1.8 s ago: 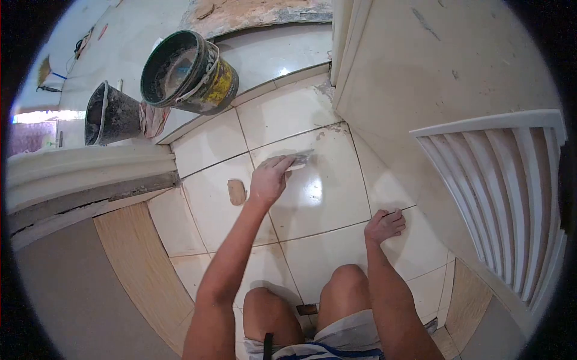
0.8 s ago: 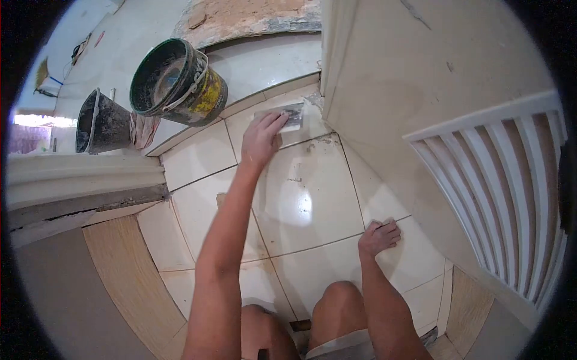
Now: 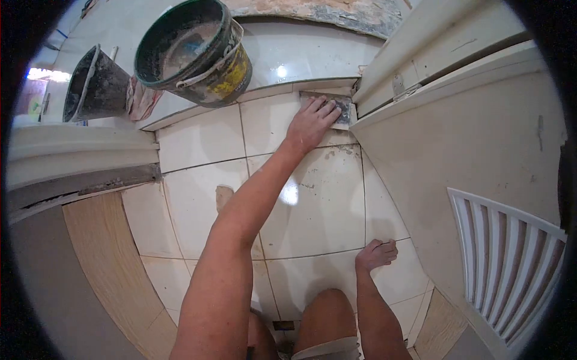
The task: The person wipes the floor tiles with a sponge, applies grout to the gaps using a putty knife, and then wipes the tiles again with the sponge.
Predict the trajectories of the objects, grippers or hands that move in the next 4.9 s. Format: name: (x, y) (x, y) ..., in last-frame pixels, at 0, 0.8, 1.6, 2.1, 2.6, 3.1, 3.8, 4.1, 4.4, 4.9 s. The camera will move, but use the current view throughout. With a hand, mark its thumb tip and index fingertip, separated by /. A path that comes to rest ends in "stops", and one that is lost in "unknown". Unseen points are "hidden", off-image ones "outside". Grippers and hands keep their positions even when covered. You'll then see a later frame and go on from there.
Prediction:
flat metal putty scraper: (326, 110) (340, 170) (336, 157) (329, 171) (347, 202) (392, 246) (355, 232) stops
left hand: (326, 123)/(338, 108) (335, 183)/(352, 172) (334, 168)/(347, 154) (319, 183)/(337, 171) (346, 228)/(353, 208) (389, 260)/(401, 250) (272, 232)/(258, 218) (190, 218)/(189, 211) (218, 203)/(216, 202) (230, 201)/(225, 201)
right hand: (380, 241)/(391, 241) (379, 241)/(391, 241) (379, 241)/(390, 241) (378, 241)/(391, 240) (379, 242)/(390, 241) (369, 291)/(371, 286) (349, 257)/(353, 248) (296, 211)/(300, 200) (303, 203)/(312, 193) (302, 202)/(311, 196)

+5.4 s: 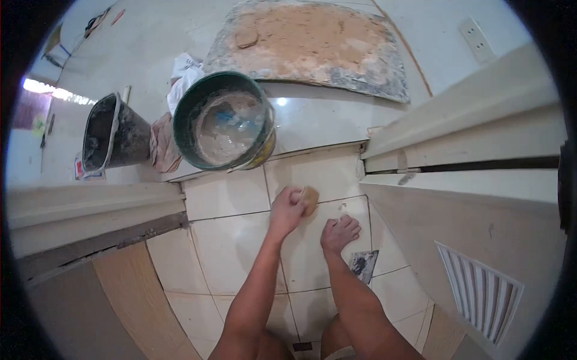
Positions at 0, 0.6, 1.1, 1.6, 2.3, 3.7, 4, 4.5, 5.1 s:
brown sponge: (307, 200) (306, 193) (304, 187) (304, 187) (304, 187) (304, 187) (304, 187) (308, 186) (349, 193)
green bucket with yellow label: (225, 121) (225, 121) (208, 130) (177, 138) (165, 141) stops
mixing board with tan grout: (308, 47) (308, 47) (308, 47) (308, 47) (308, 47) (277, 95) stops
left hand: (304, 203)/(301, 194) (323, 165)/(310, 146) (278, 160)/(252, 122) (220, 175)/(216, 152) (328, 127)/(322, 121) (226, 135)/(232, 130) (225, 139)/(234, 135) (297, 186)/(292, 181) (337, 191)/(338, 183)

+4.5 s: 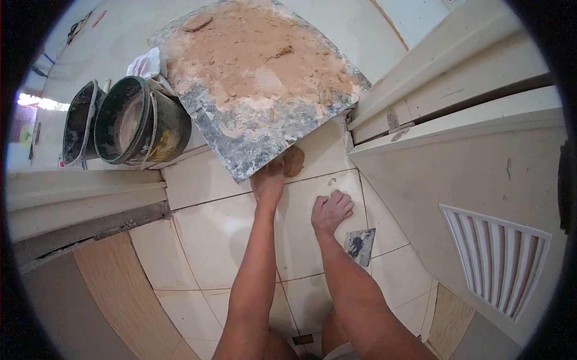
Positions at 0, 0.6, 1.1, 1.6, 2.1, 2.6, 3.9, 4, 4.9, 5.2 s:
brown sponge: (292, 161) (337, 159) (283, 41) (289, 41) (189, 115) (199, 274) (232, 249) (231, 252) stops
left hand: (280, 164)/(275, 160) (324, 161)/(324, 154) (272, 41)/(277, 38) (277, 43)/(284, 41) (187, 124)/(193, 99) (200, 274)/(198, 263) (231, 248)/(227, 236) (229, 251)/(224, 240) stops
right hand: (326, 198)/(334, 194) (325, 199)/(334, 195) (325, 200)/(334, 195) (325, 200)/(334, 195) (326, 200)/(333, 197) (319, 227)/(326, 222) (317, 226)/(327, 222) (316, 226)/(326, 223) (321, 244)/(327, 237) (368, 234)/(375, 235)

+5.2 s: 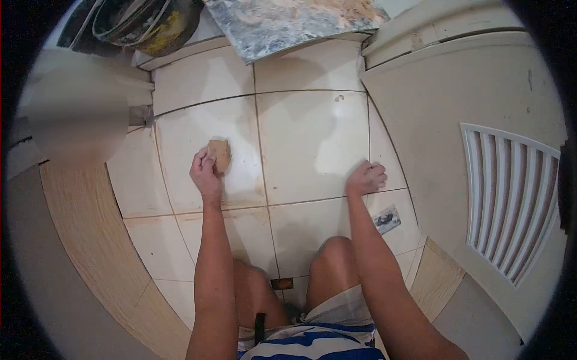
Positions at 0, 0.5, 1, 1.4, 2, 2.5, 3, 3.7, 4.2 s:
brown sponge: (219, 156) (291, 112) (358, 92) (357, 90) (319, 93) (338, 93) (340, 92) (330, 94) (258, 101)
left hand: (211, 155)/(211, 146) (285, 117)/(285, 108) (348, 98)/(362, 90) (348, 101)/(362, 92) (317, 100)/(316, 88) (334, 105)/(344, 95) (339, 103)/(346, 93) (331, 112)/(336, 97) (264, 112)/(262, 99)

